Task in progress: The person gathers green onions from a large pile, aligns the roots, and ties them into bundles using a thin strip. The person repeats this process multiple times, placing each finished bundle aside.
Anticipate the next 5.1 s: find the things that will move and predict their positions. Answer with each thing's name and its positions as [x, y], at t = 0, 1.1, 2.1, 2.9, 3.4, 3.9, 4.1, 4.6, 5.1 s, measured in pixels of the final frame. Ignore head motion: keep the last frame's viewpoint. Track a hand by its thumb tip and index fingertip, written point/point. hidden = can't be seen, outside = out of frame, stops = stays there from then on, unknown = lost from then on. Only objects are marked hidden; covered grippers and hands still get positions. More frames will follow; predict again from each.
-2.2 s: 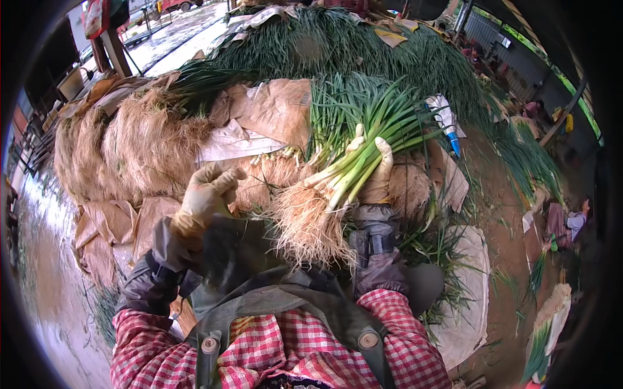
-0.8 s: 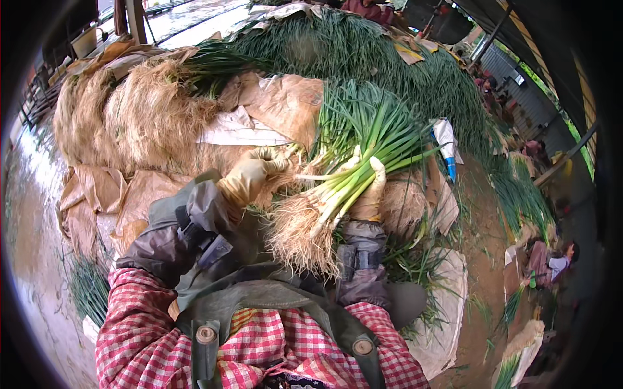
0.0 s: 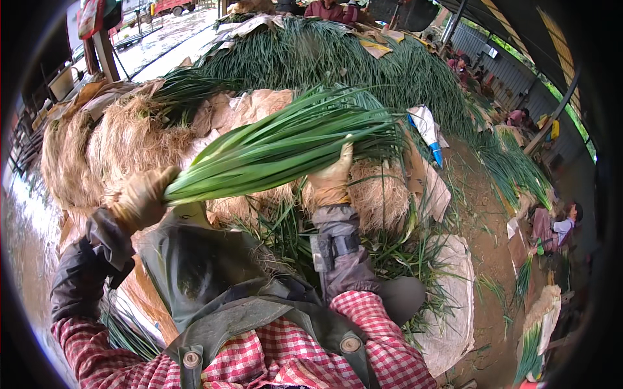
bunch of green onions: [248, 160] [146, 326] [181, 267] [164, 261] [152, 285] [141, 295] [141, 294] [128, 273] [132, 272]
brown woven sack: [141, 287] [141, 287] [160, 279] [136, 256] stops
left hand: [169, 194]/[179, 177] [169, 336]/[168, 336] [166, 305]/[163, 308] [189, 263]/[162, 268] [171, 294]/[151, 300] [164, 301]/[145, 316] [164, 297]/[149, 313] [153, 298]/[141, 303] [132, 237]/[129, 238]
right hand: [351, 138]/[329, 126] [291, 213]/[292, 221] [291, 241]/[291, 247] [298, 245]/[303, 253] [307, 256]/[305, 260] [317, 260]/[316, 259] [315, 261]/[313, 259] [263, 252]/[255, 239] [388, 293]/[391, 288]

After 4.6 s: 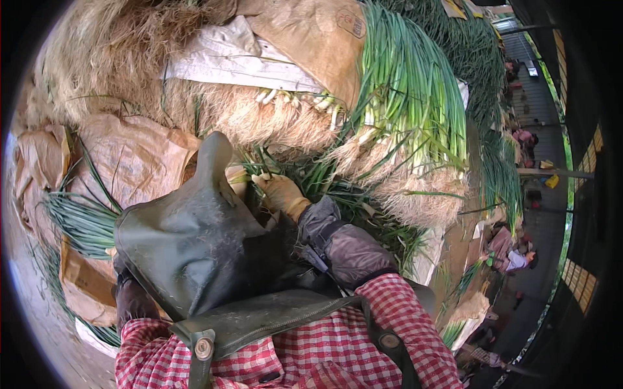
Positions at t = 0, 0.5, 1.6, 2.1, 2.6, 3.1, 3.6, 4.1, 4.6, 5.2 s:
bunch of green onions: [90, 226] [99, 252] stops
bunch of green onions: hidden hidden [425, 143] [413, 140] [422, 143] [385, 152] [372, 146] [383, 148] [406, 172] [404, 177]
left hand: [119, 237]/[105, 243] [90, 163]/[87, 162] [401, 197]/[405, 178] [375, 185]/[384, 181] [386, 191]/[390, 189] [372, 199]/[378, 201] [363, 204]/[360, 202] [372, 196]/[361, 205] [392, 212]/[393, 213] [383, 206]/[389, 223]
right hand: [268, 198]/[260, 180] [376, 261]/[378, 255] [407, 168]/[402, 162] [482, 211]/[480, 198] [452, 137]/[460, 137] [387, 156]/[374, 146] [348, 177]/[340, 172] [423, 214]/[416, 212] [401, 192]/[400, 181] [413, 186]/[402, 175]

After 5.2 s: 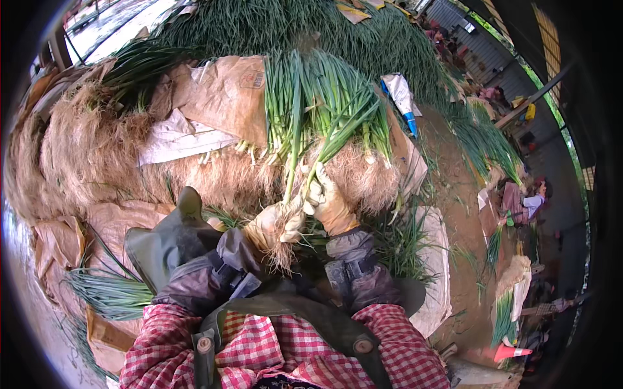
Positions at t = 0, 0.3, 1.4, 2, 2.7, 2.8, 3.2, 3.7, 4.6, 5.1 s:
bunch of green onions: [304, 170] [309, 173] [278, 158] [294, 162] [294, 163] [293, 160] [285, 163] [281, 142] [280, 155] [286, 157]
left hand: [295, 199]/[308, 210] [308, 222]/[307, 230] [288, 179]/[291, 173] [299, 208]/[309, 201] [296, 216]/[303, 206] [294, 214]/[298, 202] [288, 196]/[291, 193] [282, 188]/[275, 187] [277, 183]/[274, 177] [289, 191]/[292, 188]
right hand: [320, 174]/[306, 170] [298, 236]/[302, 234] [299, 164]/[298, 163] [312, 177]/[302, 176] [324, 213]/[332, 189] [288, 196]/[288, 180] [324, 253]/[316, 259] [338, 138]/[350, 138] [375, 144]/[367, 138] [285, 180]/[286, 178]

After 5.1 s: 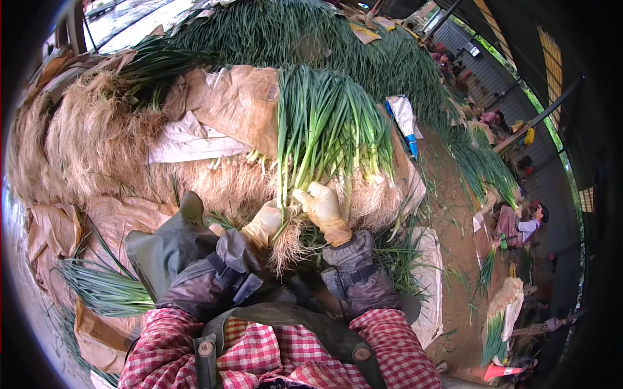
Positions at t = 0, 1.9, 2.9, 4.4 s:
bunch of green onions: [297, 170] [281, 164] [290, 170] [296, 173]
left hand: [298, 203]/[300, 200] [279, 202]/[289, 201] [289, 209]/[299, 200] [293, 220]/[299, 218]
right hand: [295, 192]/[295, 190] [349, 181]/[345, 176] [336, 188]/[332, 181] [309, 186]/[298, 184]

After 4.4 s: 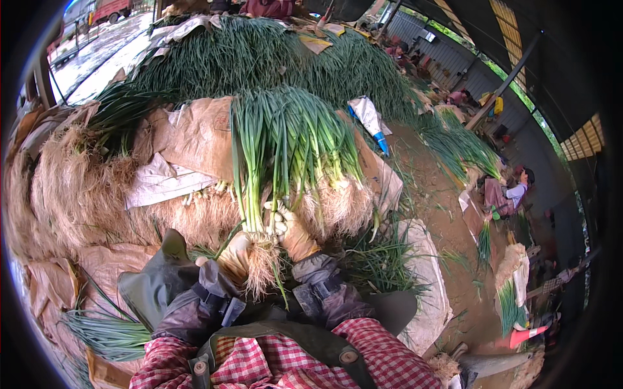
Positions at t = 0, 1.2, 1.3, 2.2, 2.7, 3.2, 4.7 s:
bunch of green onions: [261, 194] [259, 202] [258, 201] [256, 202] [262, 198] [262, 197] [244, 195]
left hand: [266, 240]/[272, 236] [278, 239]/[280, 232] [276, 239]/[279, 232] [272, 239]/[275, 239] [260, 251]/[263, 248] [264, 250]/[261, 245] [257, 227]/[262, 218]
right hand: [276, 204]/[266, 204] [265, 210]/[266, 203] [267, 210]/[267, 202] [279, 229]/[274, 217] [276, 192]/[281, 184] [261, 234]/[258, 226] [358, 189]/[373, 177]

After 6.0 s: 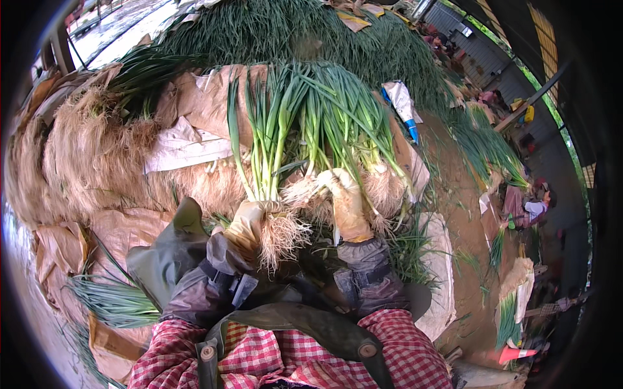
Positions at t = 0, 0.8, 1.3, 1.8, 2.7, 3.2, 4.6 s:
bunch of green onions: [266, 167] [271, 172] [272, 174] [272, 169] [278, 173] [275, 171] [281, 174]
left hand: [279, 221]/[286, 213] [283, 213]/[295, 207] [282, 214]/[290, 208] [282, 206]/[287, 198] [284, 215]/[291, 208] [289, 212]/[303, 206] [292, 215]/[296, 218]
right hand: [326, 176]/[321, 172] [317, 174]/[310, 172] [305, 193]/[305, 194] [313, 175]/[310, 175] [300, 180]/[293, 180] [347, 160]/[343, 170] [297, 194]/[296, 190]

